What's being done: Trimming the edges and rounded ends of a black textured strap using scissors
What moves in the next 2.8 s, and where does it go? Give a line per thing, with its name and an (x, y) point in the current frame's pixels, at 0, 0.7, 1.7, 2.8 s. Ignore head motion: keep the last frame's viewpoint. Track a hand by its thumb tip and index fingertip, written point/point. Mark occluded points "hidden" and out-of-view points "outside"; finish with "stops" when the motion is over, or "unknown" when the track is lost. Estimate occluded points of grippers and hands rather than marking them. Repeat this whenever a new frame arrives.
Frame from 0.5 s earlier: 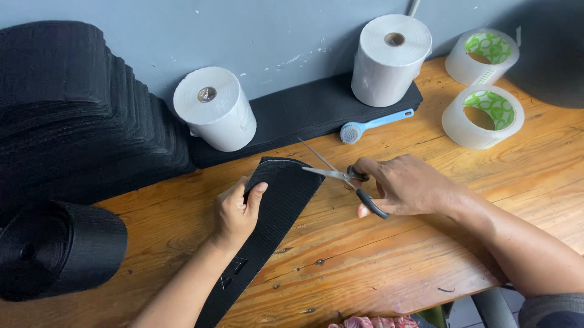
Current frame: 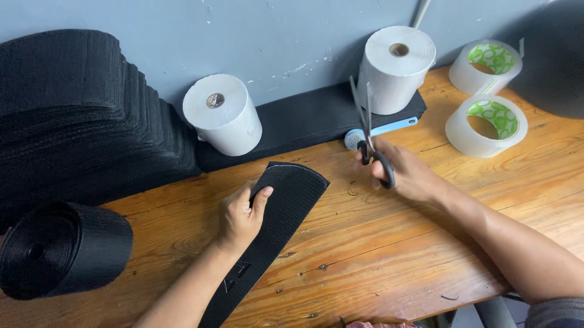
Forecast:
black-handled scissors: (370, 146) (347, 188) (350, 195) (358, 154)
right hand: (366, 167)/(359, 162) (348, 218)/(364, 195) (357, 228)/(371, 200) (357, 182)/(370, 165)

